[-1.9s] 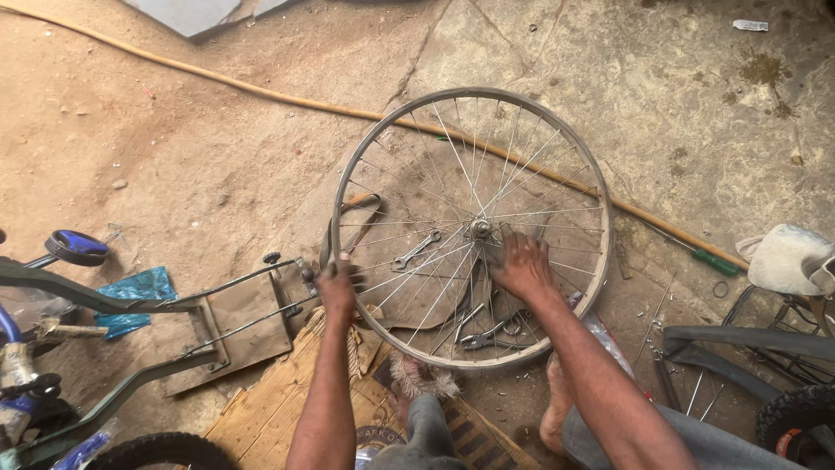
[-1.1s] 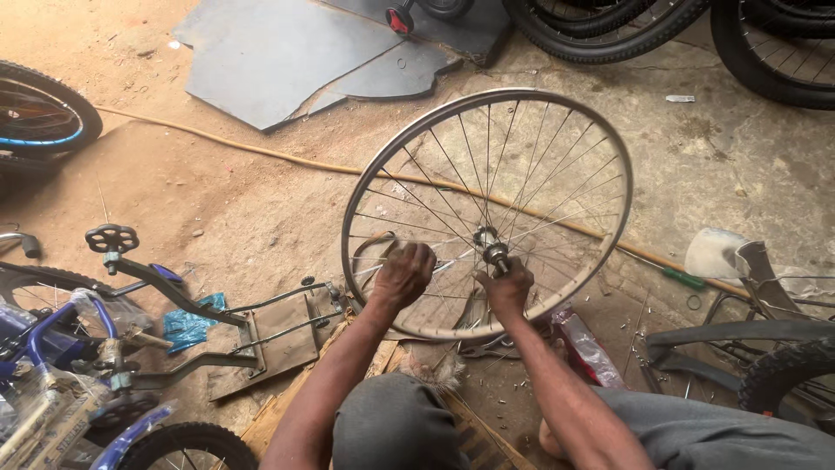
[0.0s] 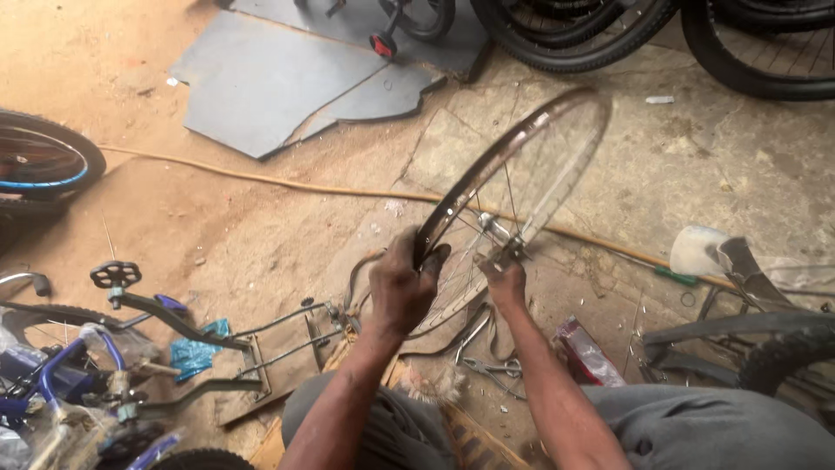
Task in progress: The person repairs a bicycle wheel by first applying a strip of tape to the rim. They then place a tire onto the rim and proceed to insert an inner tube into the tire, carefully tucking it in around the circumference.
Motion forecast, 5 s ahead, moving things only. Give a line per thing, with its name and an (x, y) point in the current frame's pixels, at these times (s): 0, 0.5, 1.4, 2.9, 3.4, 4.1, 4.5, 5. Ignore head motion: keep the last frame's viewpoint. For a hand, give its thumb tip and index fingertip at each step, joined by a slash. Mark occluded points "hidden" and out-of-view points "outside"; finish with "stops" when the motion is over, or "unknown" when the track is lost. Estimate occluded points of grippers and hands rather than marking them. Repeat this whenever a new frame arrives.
spoked metal bicycle wheel: (496, 219) (459, 217) (448, 214) (455, 221) stops
brown rubber rim strip: (424, 349) (424, 349) (428, 361) (511, 300) (516, 275) (532, 252) (553, 263) (564, 286)
left hand: (448, 249)/(422, 227) (431, 229)/(412, 234) (405, 285)/(403, 282) (477, 296)/(477, 296) (481, 290)/(476, 282) (497, 298)/(500, 307) (502, 327)/(509, 336) (542, 313)/(525, 301)
right hand: (479, 261)/(487, 255) (457, 234)/(464, 214) (430, 365)/(427, 363) (541, 306)/(538, 299) (546, 282)/(544, 277) (694, 359)/(685, 352) (820, 367)/(798, 360) (661, 316)/(658, 324)

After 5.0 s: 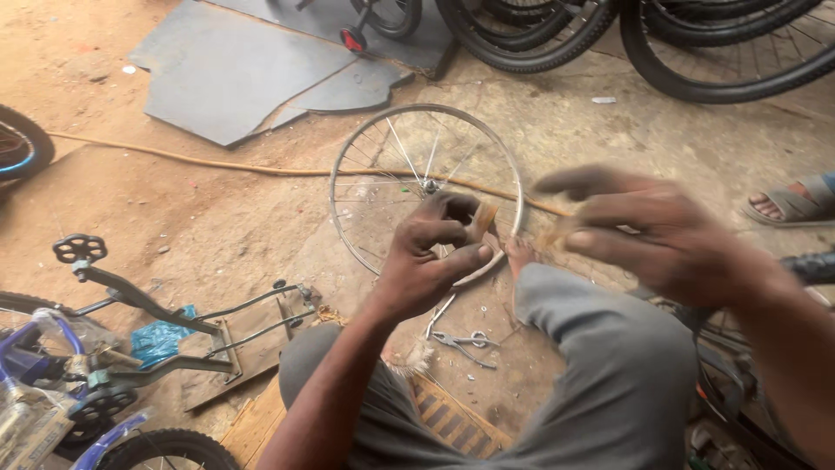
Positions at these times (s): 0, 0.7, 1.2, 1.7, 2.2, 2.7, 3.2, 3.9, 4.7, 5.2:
brown rubber rim strip: (509, 232) (405, 245) (406, 243) (427, 244) (438, 229) (451, 249) (446, 257) (453, 254) (450, 246) (455, 245)
left hand: (491, 254)/(478, 249) (293, 244)/(384, 236) (328, 241)/(376, 222) (404, 228)/(402, 212) (416, 232)/(416, 204) (419, 224)/(431, 224) (432, 228)/(432, 216) (431, 226)/(428, 215) (424, 216)/(444, 222) (448, 225)/(450, 218)
right hand: (578, 241)/(581, 255) (429, 264)/(425, 253) (442, 231)/(430, 219) (440, 227)/(431, 211) (462, 207)/(450, 202) (454, 225)/(442, 216) (455, 223)/(443, 223) (446, 235)/(438, 223) (453, 215)/(448, 208) (463, 213)/(464, 190)

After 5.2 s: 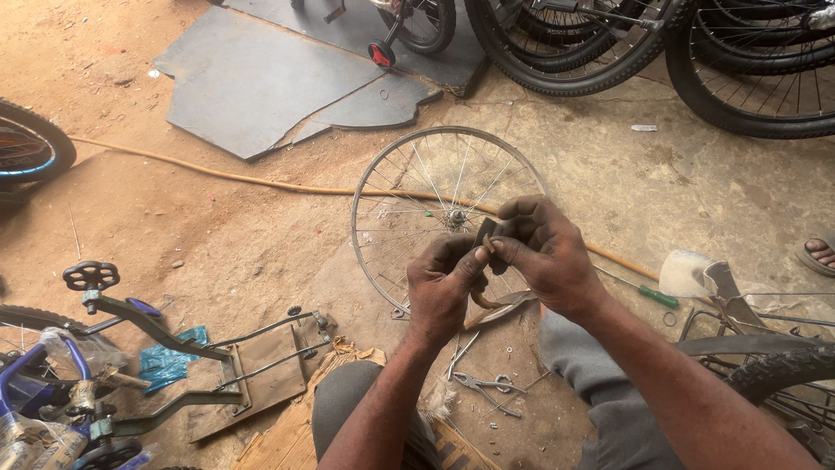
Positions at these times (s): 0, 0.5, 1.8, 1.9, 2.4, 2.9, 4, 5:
spoked metal bicycle wheel: (454, 222) (454, 222) (454, 222) (454, 222) (454, 222) (454, 222) (411, 205) (504, 267)
brown rubber rim strip: (489, 274) (494, 281) (483, 291) (480, 297) (506, 285) (522, 294) (514, 329) (459, 396)
left hand: (484, 253)/(484, 245) (479, 254)/(486, 237) (470, 258)/(477, 245) (474, 266)/(481, 253) (489, 279)/(491, 265) (479, 265)/(481, 260) (382, 254)/(360, 246) (467, 254)/(467, 218)
right hand: (499, 241)/(501, 217) (502, 242)/(490, 235) (489, 261)/(490, 258) (493, 264)/(492, 262) (509, 277)/(505, 273) (562, 276)/(556, 282) (539, 308)/(533, 314) (466, 374)/(462, 370)

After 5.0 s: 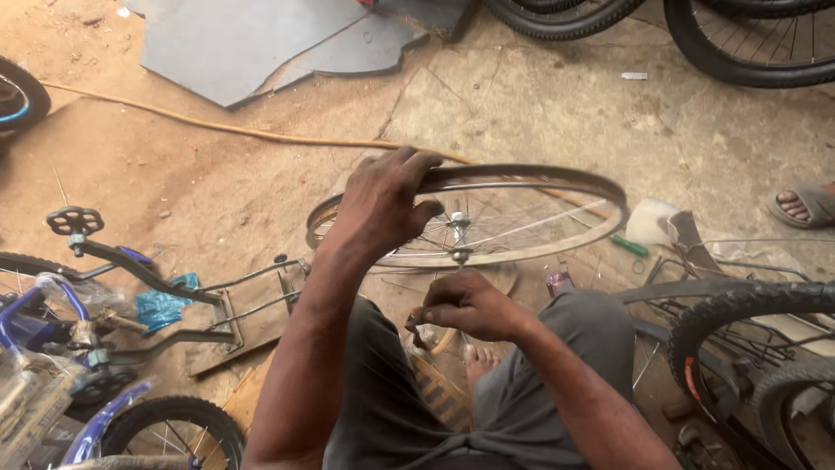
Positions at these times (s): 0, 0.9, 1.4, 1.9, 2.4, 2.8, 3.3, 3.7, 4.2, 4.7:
spoked metal bicycle wheel: (463, 218) (473, 263) (435, 253) (409, 256) (461, 273) (453, 294) (459, 269) (455, 289) (455, 295) (464, 299)
brown rubber rim strip: (424, 337) (455, 323) (438, 342) (421, 356) (420, 345) (429, 342) (427, 339) (467, 331) (498, 343) (482, 298)
left hand: (430, 207)/(428, 172) (397, 258)/(382, 254) (353, 255)/(318, 205) (352, 254)/(320, 203) (407, 277)/(394, 251) (376, 307)/(344, 243) (411, 291)/(402, 259) (461, 299)/(460, 268) (481, 354)/(487, 342) (452, 296)/(438, 294)
right hand: (430, 317)/(429, 314) (476, 323)/(469, 323) (438, 334)/(436, 324) (421, 348)/(424, 344) (424, 345)/(425, 341) (442, 348)/(440, 343) (445, 345)/(442, 337) (487, 346)/(475, 332) (528, 335)/(527, 336) (526, 301)/(532, 305)

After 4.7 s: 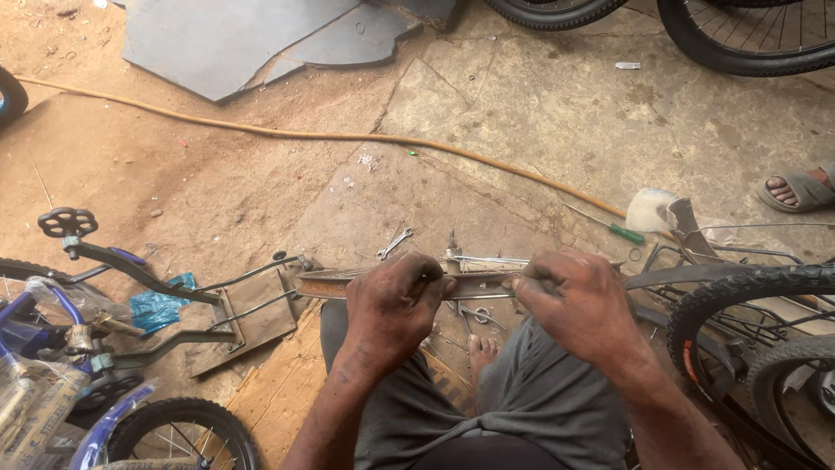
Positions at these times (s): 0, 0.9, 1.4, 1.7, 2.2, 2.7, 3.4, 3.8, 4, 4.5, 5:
spoked metal bicycle wheel: (463, 283) (465, 246) (450, 225) (447, 226) (436, 232) (440, 236) (444, 227) (480, 218) (489, 220) (434, 190) (416, 277)
brown rubber rim strip: (480, 283) (478, 236) (467, 203) (439, 205) (438, 210) (431, 204) (443, 196) (482, 199) (488, 197) (389, 205) (410, 246)
left hand: (450, 281)/(435, 279) (448, 238)/(434, 230) (441, 203)/(412, 217) (349, 203)/(343, 233) (332, 231)/(342, 239) (306, 255)/(332, 280) (299, 263)/(310, 293) (349, 280)/(355, 295) (360, 293)/(365, 294) (255, 126)/(268, 71) (365, 305)/(362, 276)
right hand: (524, 286)/(530, 290) (520, 237)/(539, 218) (508, 207)/(503, 200) (537, 206)/(530, 199) (543, 189)/(541, 182) (545, 172)/(556, 175) (600, 174)/(610, 181) (613, 180)/(622, 181) (612, 182)/(621, 179) (513, 246)/(517, 250) (416, 366)/(417, 379)

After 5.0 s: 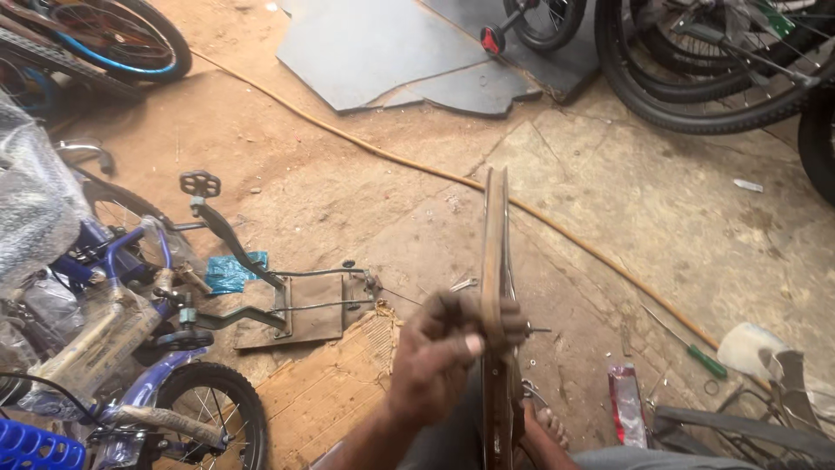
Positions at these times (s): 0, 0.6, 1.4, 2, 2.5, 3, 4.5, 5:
spoked metal bicycle wheel: (498, 320) (506, 328) (525, 315) (561, 256) (551, 183) (527, 191) (520, 194) (506, 195)
brown rubber rim strip: (493, 287) (507, 328) (546, 314) (587, 259) (561, 179) (541, 185) (522, 189) (510, 190)
left hand: (477, 342)/(480, 314) outside outside (567, 445)/(567, 431) (578, 167)/(581, 164) (550, 216)/(558, 200) (512, 152)/(513, 147) (512, 174)/(508, 179)
right hand: (457, 402)/(453, 416) (465, 421)/(463, 439) (466, 435)/(466, 457) (510, 382)/(497, 402) (571, 282)/(575, 268) (559, 271)/(558, 291) (540, 287)/(544, 308) (552, 280)/(558, 302)

